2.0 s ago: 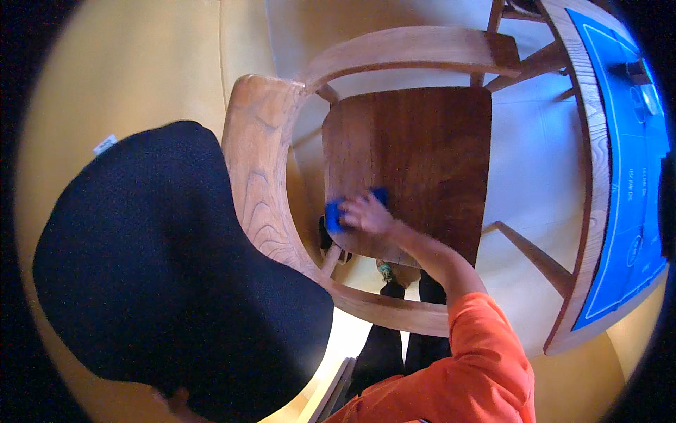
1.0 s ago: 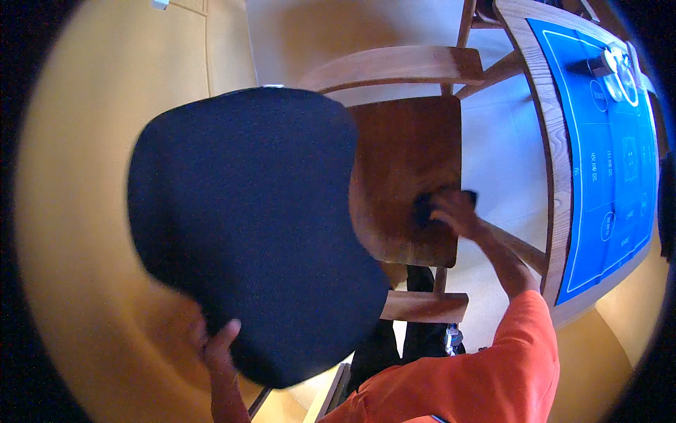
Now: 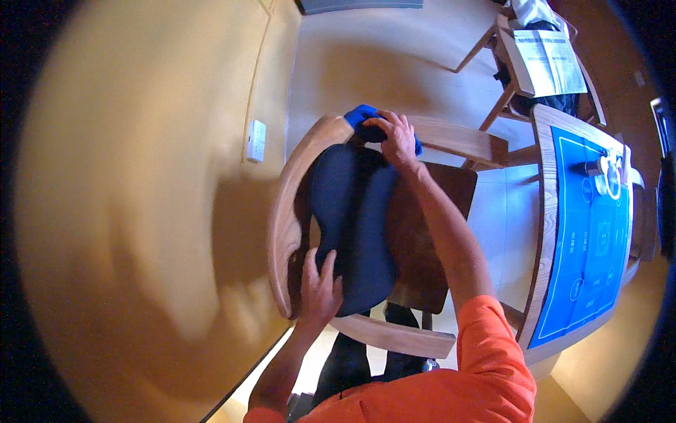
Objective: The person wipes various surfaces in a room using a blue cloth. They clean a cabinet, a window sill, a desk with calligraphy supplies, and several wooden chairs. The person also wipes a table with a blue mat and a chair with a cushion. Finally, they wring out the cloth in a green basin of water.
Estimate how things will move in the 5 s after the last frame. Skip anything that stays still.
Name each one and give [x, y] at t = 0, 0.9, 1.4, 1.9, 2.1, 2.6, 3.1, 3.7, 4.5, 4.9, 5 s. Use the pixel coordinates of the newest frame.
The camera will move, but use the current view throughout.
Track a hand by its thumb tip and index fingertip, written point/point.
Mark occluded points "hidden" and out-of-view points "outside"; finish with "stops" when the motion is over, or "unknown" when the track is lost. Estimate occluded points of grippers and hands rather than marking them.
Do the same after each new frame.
blue cloth: [372, 125] [275, 300] [354, 131] [264, 258] [346, 256] [440, 342] [467, 334] [467, 349] [459, 365] [545, 199] [547, 148]
wooden armchair: [386, 233] [386, 233] [386, 233] [386, 233] [386, 233] [389, 229] [399, 234] [403, 236] [450, 259] stops
left hand: [338, 276]/[332, 252] [278, 313]/[284, 299] [295, 307]/[307, 299] [263, 298]/[273, 286] [287, 286]/[283, 270] [292, 272]/[267, 256] [299, 294]/[278, 280] [301, 303]/[280, 288] [461, 369]/[457, 350] [548, 200]/[546, 163] [546, 148]/[546, 115]
right hand: [395, 138]/[375, 123] [288, 307]/[278, 303] [353, 120]/[350, 127] [266, 258]/[255, 258] [361, 281]/[356, 241] [445, 348]/[439, 341] [472, 338]/[467, 334] [466, 360]/[467, 349] [558, 330]/[568, 317] [571, 294]/[580, 279] [570, 296]/[580, 281]

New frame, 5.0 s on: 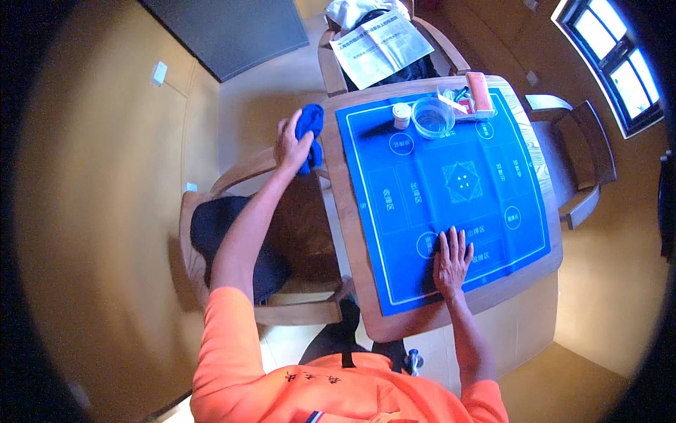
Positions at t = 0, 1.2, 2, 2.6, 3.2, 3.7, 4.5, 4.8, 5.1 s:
blue cloth: [309, 135] [403, 363] [462, 306] [566, 225] [508, 98] [507, 106] [525, 98] [426, 46] [364, 76]
left hand: [305, 136]/[295, 113] [397, 375]/[404, 363] [408, 295]/[414, 278] [476, 253]/[474, 237] [493, 244]/[486, 229] [494, 244]/[487, 229] [496, 243]/[489, 227] [503, 240]/[492, 231] [502, 245]/[494, 232]
right hand: [439, 252]/[444, 233] [438, 283]/[438, 267] [454, 318]/[447, 313] [570, 231]/[570, 218] [506, 105]/[497, 97] [508, 121]/[500, 111] [530, 99]/[521, 81] [432, 44]/[413, 32] [371, 70]/[348, 69]

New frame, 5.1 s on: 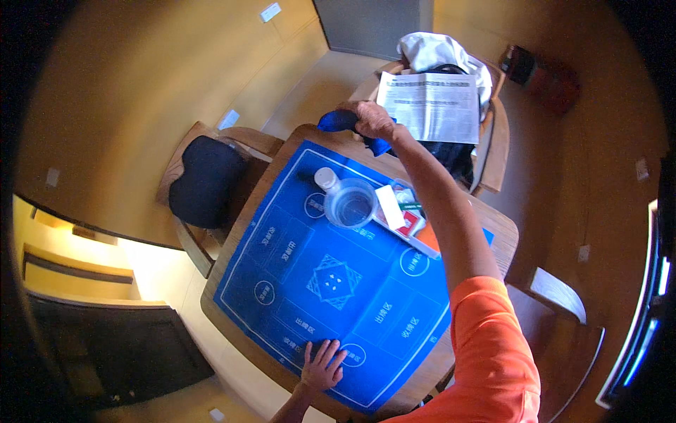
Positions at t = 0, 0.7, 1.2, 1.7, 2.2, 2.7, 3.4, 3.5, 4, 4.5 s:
blue cloth: [351, 126] [399, 157] [441, 182] [488, 209] [453, 338] outside [460, 407] [473, 391] [511, 303] [528, 344]
left hand: [340, 367]/[344, 352] [340, 367]/[344, 353] [337, 365]/[339, 351] [336, 363]/[340, 348] [336, 356]/[341, 341] [347, 362]/[354, 351] [437, 395]/[435, 392] [440, 398]/[438, 395] [443, 406]/[441, 406] [439, 407]/[437, 407]
right hand: [363, 124]/[340, 110] [406, 170]/[384, 156] [443, 186]/[431, 176] [494, 224]/[486, 210] [448, 361]/[448, 349] outside [457, 418]/[462, 410] [478, 397]/[481, 387] [500, 318]/[512, 305] [523, 353]/[532, 345]

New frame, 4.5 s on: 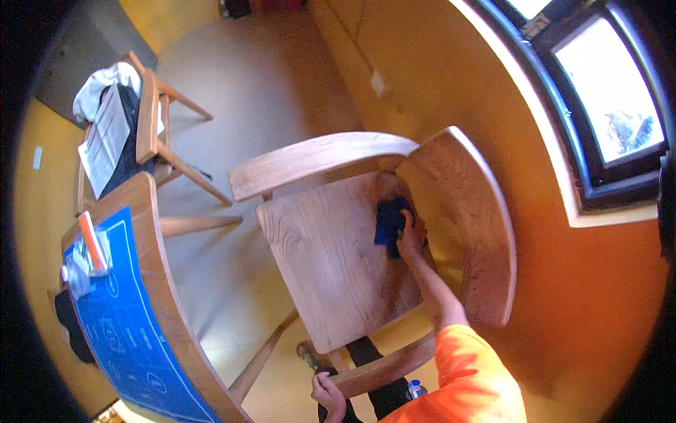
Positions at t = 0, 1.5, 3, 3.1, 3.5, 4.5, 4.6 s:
blue cloth: [392, 225] [464, 330] [334, 161] [341, 162] [402, 149] [426, 354] [426, 375]
wooden armchair: [354, 254] [340, 274] [343, 258] stops
left hand: [323, 375]/[327, 374] [293, 354]/[296, 353] [300, 375]/[296, 377] [301, 375]/[297, 378] [302, 374]/[298, 376] [309, 362]/[291, 356] [312, 363]/[289, 355]
right hand: [397, 238]/[399, 222] [485, 328]/[491, 307] [360, 164]/[322, 158] [365, 165]/[329, 158] [420, 170]/[402, 156] [443, 347]/[443, 333] [451, 363]/[447, 346]

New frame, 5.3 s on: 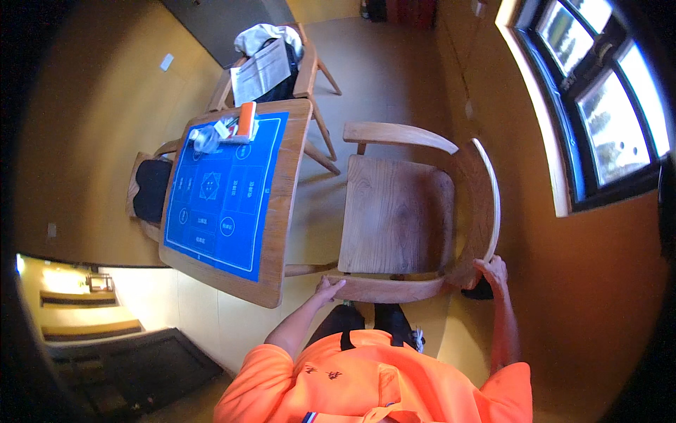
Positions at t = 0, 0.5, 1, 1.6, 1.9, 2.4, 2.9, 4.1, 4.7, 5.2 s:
blue cloth: [478, 288] [493, 290] [504, 300] [409, 292] [412, 287] [368, 183] [322, 92] [307, 73] [313, 63] [316, 54]
wooden armchair: [404, 216] [416, 217] [423, 221] [342, 132] stops
left hand: [346, 281]/[327, 276] [366, 289]/[345, 281] [377, 296]/[369, 286] [324, 300]/[327, 299] [313, 296]/[318, 292] [306, 240]/[315, 237] [305, 186]/[312, 183] [307, 92]/[311, 94] [307, 94]/[305, 94] [319, 80]/[302, 77]
right hand: [478, 262]/[484, 265] [498, 262]/[500, 263] [513, 280]/[520, 276] [402, 301]/[407, 284] [408, 297]/[413, 282] [373, 184]/[369, 171] [325, 94]/[319, 84] [316, 78]/[305, 75] [319, 67]/[311, 60] [317, 52]/[313, 50]

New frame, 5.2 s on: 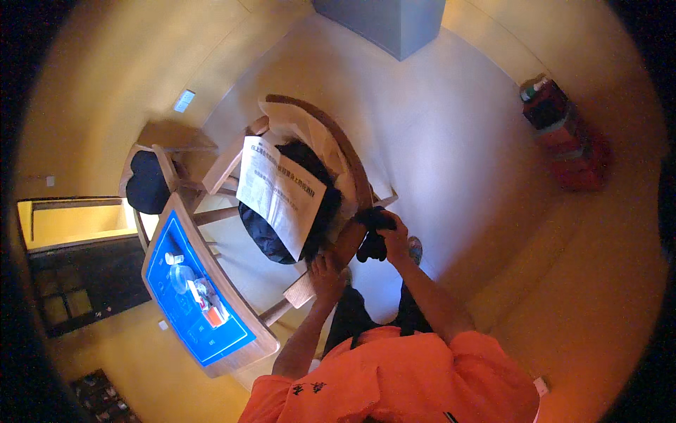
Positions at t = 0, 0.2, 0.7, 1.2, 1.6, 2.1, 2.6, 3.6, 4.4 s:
blue cloth: [374, 231] [383, 213] [358, 133] [281, 110] [223, 157] [229, 169] [274, 114] [352, 72] [330, 69]
newspaper sheet: [279, 195] [279, 195] [279, 195] [279, 195] [279, 195] [279, 195] [279, 195] [278, 197] [222, 317]
left hand: [342, 271]/[326, 253] [343, 273]/[325, 252] [351, 279]/[336, 263] [366, 265]/[356, 286] [396, 256]/[396, 274] [389, 255]/[387, 267] [344, 230]/[330, 253] [298, 163]/[287, 183] [238, 338]/[232, 340]
right hand: [378, 230]/[381, 212] [386, 211]/[387, 194] [354, 135]/[348, 124] [281, 108]/[273, 110] [221, 159]/[213, 166] [231, 162]/[224, 172] [278, 110]/[265, 117] [347, 71]/[338, 73] [326, 68]/[318, 71]

